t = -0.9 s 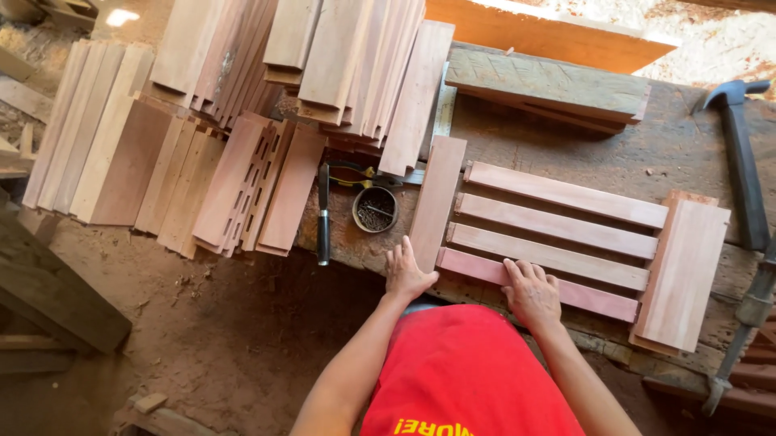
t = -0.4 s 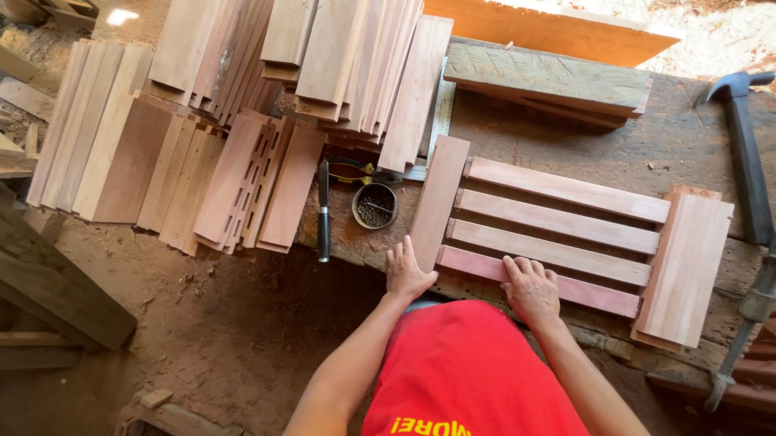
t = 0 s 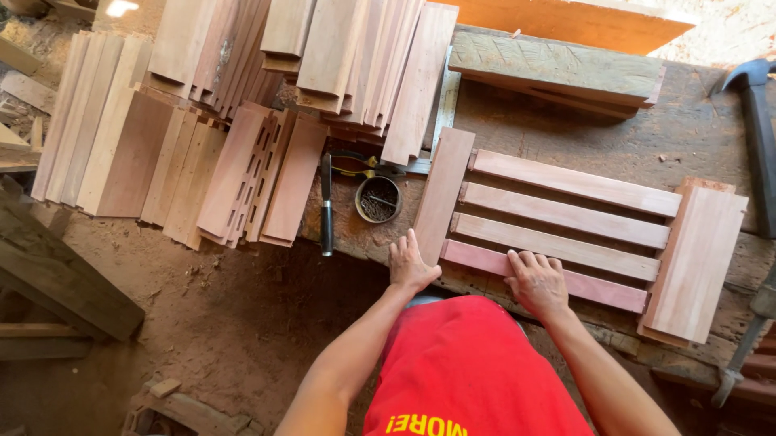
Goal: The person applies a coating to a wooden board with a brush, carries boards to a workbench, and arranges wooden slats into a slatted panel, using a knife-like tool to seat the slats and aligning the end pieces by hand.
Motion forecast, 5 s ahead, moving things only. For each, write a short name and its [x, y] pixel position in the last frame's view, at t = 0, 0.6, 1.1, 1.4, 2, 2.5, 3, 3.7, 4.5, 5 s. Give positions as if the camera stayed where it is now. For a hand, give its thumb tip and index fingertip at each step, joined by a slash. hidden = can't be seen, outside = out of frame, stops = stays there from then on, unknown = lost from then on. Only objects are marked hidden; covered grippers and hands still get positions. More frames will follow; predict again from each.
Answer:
pale beige wooden slat: [557, 247] [557, 247] [557, 247] [557, 247] [557, 247] [554, 253] [555, 252] [543, 236] [542, 240] [545, 253]
left hand: [436, 268]/[411, 231] [437, 269]/[410, 229] [421, 226]/[411, 214] [428, 220]/[415, 213] [427, 215]/[414, 213] [425, 213]/[419, 208] [424, 215]/[419, 208] [415, 221]/[411, 215] [419, 217]/[415, 208] [419, 212]/[416, 205]
right hand: [510, 280]/[512, 252] [506, 278]/[509, 250] [510, 277]/[518, 251] [509, 278]/[514, 254] [508, 280]/[513, 258] [502, 255]/[504, 224] [500, 254]/[502, 226] [502, 242]/[505, 213] [496, 247]/[498, 219] [490, 256]/[493, 228]

